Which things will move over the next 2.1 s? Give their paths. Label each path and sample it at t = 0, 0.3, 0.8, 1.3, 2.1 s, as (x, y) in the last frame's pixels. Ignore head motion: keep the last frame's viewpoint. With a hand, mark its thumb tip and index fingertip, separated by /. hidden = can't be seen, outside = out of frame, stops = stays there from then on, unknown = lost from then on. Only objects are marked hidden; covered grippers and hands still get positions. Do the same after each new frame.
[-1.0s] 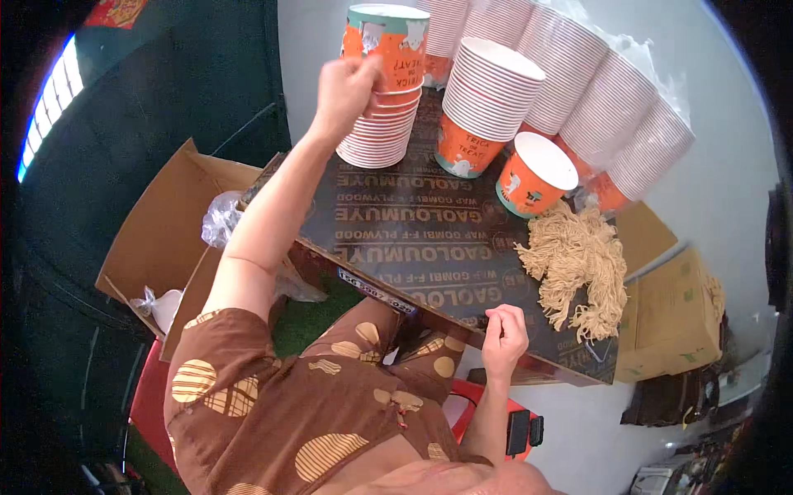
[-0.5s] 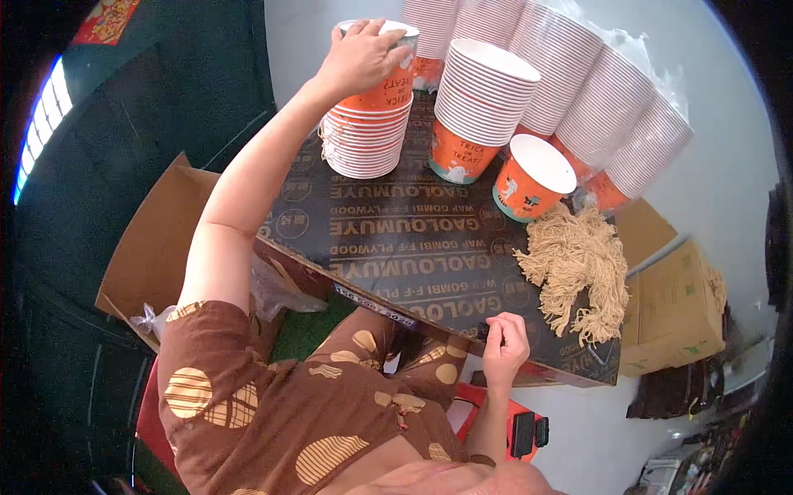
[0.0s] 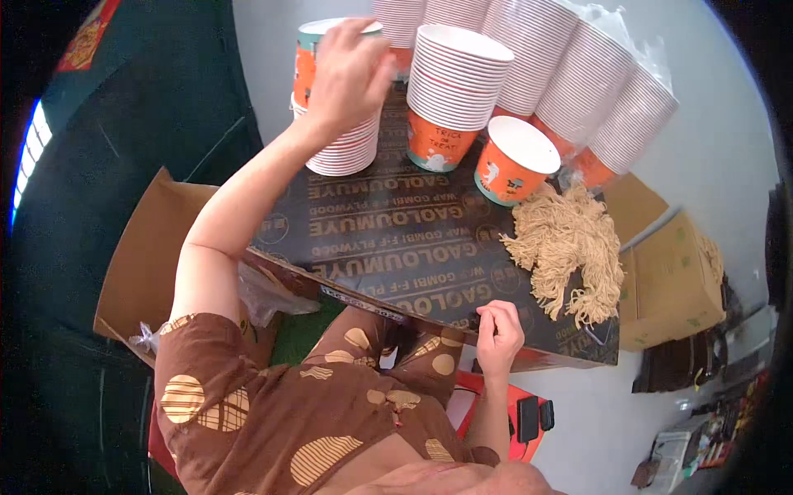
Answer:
orange Halloween paper bucket: (515, 162) (515, 162) (516, 165) (486, 195) (435, 222)
left hand: (392, 62)/(390, 42) (484, 159)/(488, 153) (508, 162)/(503, 160) (445, 201)/(449, 196) (346, 211)/(372, 171)
right hand: (489, 311)/(485, 311) (489, 312)/(483, 312) (480, 314)/(477, 315) (482, 316)/(480, 316) (564, 315)/(565, 310)

